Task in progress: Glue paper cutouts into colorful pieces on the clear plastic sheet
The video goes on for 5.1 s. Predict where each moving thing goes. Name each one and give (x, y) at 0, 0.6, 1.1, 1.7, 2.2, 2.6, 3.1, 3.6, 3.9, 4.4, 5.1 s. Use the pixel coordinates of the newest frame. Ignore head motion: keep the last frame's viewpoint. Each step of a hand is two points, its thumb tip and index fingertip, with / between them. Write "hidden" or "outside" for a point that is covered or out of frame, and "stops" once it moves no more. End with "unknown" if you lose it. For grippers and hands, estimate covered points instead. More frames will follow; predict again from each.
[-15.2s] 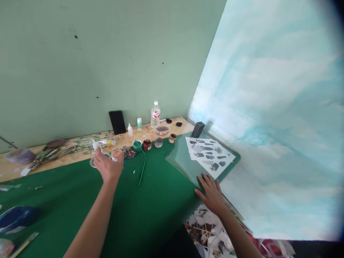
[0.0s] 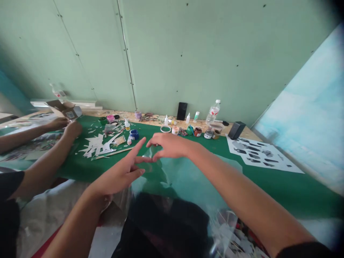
clear plastic sheet: (183, 197) (195, 147) (187, 154) (182, 181) (179, 170) (178, 167) (178, 162) stops
green craft knife: hidden (232, 67) (270, 136) (240, 183) (249, 181) (230, 170) (247, 156) (219, 155) (215, 160) (215, 160) (157, 160)
left hand: (142, 171)/(141, 141) (130, 191)/(146, 179) (139, 164)/(138, 158) (144, 163)/(142, 160) (147, 153)/(143, 148) (165, 177)/(163, 165) (166, 173)/(164, 161) (167, 172)/(165, 162) (165, 173)/(163, 164) (147, 169)/(147, 164) (147, 170)/(150, 168)
right hand: (153, 160)/(149, 149) (213, 68)/(218, 77) (243, 102)/(251, 111) (230, 181)/(230, 179) (234, 165)/(236, 162) (248, 150)/(240, 150) (243, 153)/(240, 146) (219, 158)/(211, 154) (212, 158)/(209, 156) (213, 159)/(210, 157) (163, 174)/(158, 177)

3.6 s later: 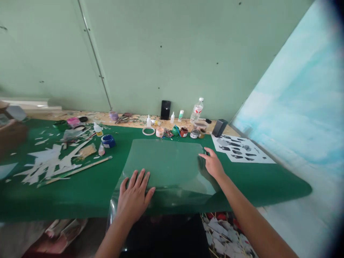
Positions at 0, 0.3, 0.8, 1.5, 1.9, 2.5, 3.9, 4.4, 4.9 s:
green craft knife: (207, 155) (203, 161) (203, 161) (138, 175) (85, 197) (101, 185) (115, 189) (114, 187) (112, 184)
left hand: (152, 187)/(150, 172) (150, 188)/(147, 175) (126, 187)/(125, 180) (124, 192)/(129, 187) (83, 194)/(93, 198) (109, 189)/(106, 195) (111, 196)/(113, 188) (111, 191)/(113, 184) (108, 188)/(111, 182)
right hand: (207, 159)/(199, 154) (200, 160)/(197, 158) (202, 160)/(198, 158) (147, 194)/(141, 200) (116, 181)/(113, 182) (124, 175)/(123, 177) (124, 173)/(121, 179) (124, 174)/(121, 179) (125, 165)/(120, 169)

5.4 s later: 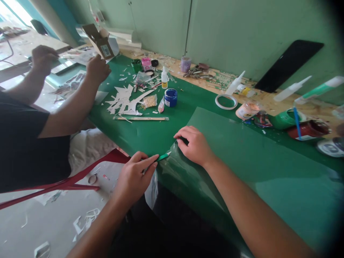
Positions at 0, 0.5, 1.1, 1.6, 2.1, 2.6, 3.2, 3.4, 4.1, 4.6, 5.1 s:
green craft knife: (160, 158) (169, 163) (170, 161) (159, 145) (170, 151) (165, 153) (183, 141) (184, 142) (183, 142) (183, 144) (182, 148)
left hand: (156, 162)/(159, 155) (163, 169)/(168, 162) (165, 166)/(169, 160) (165, 159)/(164, 155) (172, 161)/(169, 164) (167, 154)/(166, 155) (186, 157)/(187, 156) (186, 157)/(186, 157) (184, 155)/(185, 157) (184, 158)/(186, 155) (183, 160)/(185, 152)
right hand: (180, 139)/(174, 140) (182, 141)/(177, 142) (182, 140)/(177, 142) (180, 140)/(177, 141) (180, 139)/(178, 141) (178, 143)/(175, 143) (182, 138)/(186, 143) (184, 139)/(186, 143) (186, 137)/(185, 144) (187, 137)/(188, 145) (192, 140)/(189, 146)

